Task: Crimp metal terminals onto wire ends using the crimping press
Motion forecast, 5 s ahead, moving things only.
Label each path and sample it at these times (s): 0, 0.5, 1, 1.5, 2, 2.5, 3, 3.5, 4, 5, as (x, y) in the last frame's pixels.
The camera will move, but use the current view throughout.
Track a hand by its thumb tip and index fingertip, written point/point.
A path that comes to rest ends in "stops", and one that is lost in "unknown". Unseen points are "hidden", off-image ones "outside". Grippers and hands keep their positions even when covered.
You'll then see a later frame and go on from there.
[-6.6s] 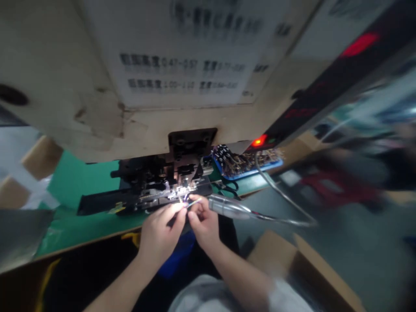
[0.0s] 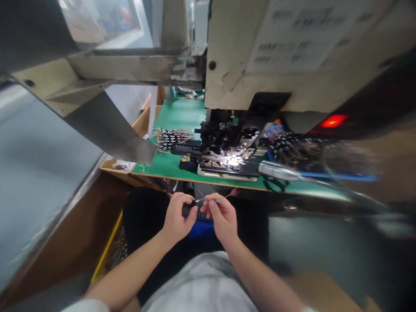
short black-sleeved wire harness: (198, 202) (220, 194) (244, 180) (235, 180) (235, 180) (233, 173) (237, 173) (237, 172) (235, 170) (234, 171)
left hand: (193, 205)/(192, 202) (219, 194)/(225, 194) (243, 181)/(248, 181) (234, 181)/(235, 182) (235, 178)/(240, 180) (231, 177)/(231, 185) (233, 175)/(237, 177) (234, 175)/(239, 176) (232, 174)/(236, 178) (231, 174)/(237, 174)
right hand: (210, 201)/(205, 199) (227, 197)/(221, 197) (249, 183)/(244, 177) (240, 184)/(236, 178) (240, 185)/(236, 182) (235, 172)/(231, 171) (239, 170)/(237, 167) (239, 169)/(239, 166) (237, 168)/(235, 162) (235, 169)/(236, 167)

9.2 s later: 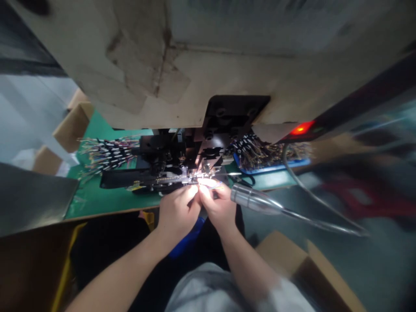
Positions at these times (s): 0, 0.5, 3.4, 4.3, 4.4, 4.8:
short black-sleeved wire harness: hidden hidden hidden (103, 166) (104, 169) (108, 193)
left hand: (197, 193)/(201, 193) (199, 194)/(201, 200) (119, 168)/(121, 164) (117, 177)/(118, 170) (117, 178)/(116, 171) (104, 200)/(108, 198)

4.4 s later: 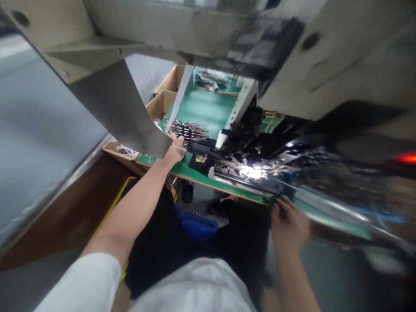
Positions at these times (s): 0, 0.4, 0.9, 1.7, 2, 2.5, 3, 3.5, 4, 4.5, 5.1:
short black-sleeved wire harness: (179, 140) (179, 158) (199, 196) (267, 196) (260, 187) (259, 184) (257, 183) stops
left hand: (185, 150)/(185, 145) (176, 161)/(176, 161) (186, 203)/(193, 196) (266, 196)/(269, 202) (255, 191)/(253, 198) (253, 188)/(256, 189) (251, 185)/(254, 185) stops
right hand: (277, 205)/(279, 201) (265, 218)/(259, 212) (209, 195)/(209, 190) (268, 204)/(260, 193) (265, 188)/(261, 194) (263, 182)/(260, 184) (261, 179)/(259, 173) (262, 179)/(261, 173) (260, 180)/(260, 178) (260, 180)/(260, 174) (261, 179)/(260, 174)

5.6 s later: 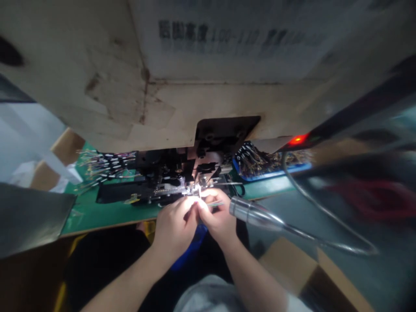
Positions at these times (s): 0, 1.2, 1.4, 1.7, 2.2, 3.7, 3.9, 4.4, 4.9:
short black-sleeved wire harness: (199, 199) (201, 200) (200, 198) (198, 199) (200, 201) (200, 200) (199, 200) (199, 199) (206, 210)
left hand: (193, 205)/(199, 202) (196, 204)/(200, 202) (197, 204)/(200, 201) (195, 205)/(199, 199) (197, 205)/(200, 203) (195, 204)/(199, 205) (195, 203)/(200, 202) (195, 203)/(200, 198) (200, 212)/(204, 211)
right hand: (197, 202)/(201, 196) (202, 196)/(199, 191) (200, 199)/(202, 195) (199, 200)/(197, 196) (201, 198)/(201, 194) (199, 201)/(200, 200) (200, 197)/(197, 194) (198, 195)/(195, 191) (204, 217)/(202, 207)

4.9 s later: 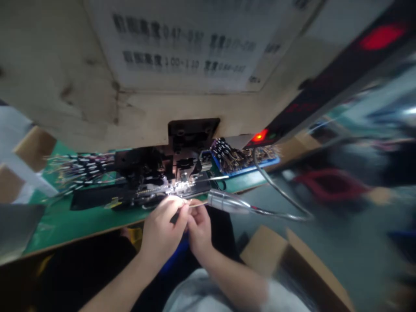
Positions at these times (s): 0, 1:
left hand: (184, 206)/(187, 206) (109, 209)/(104, 213)

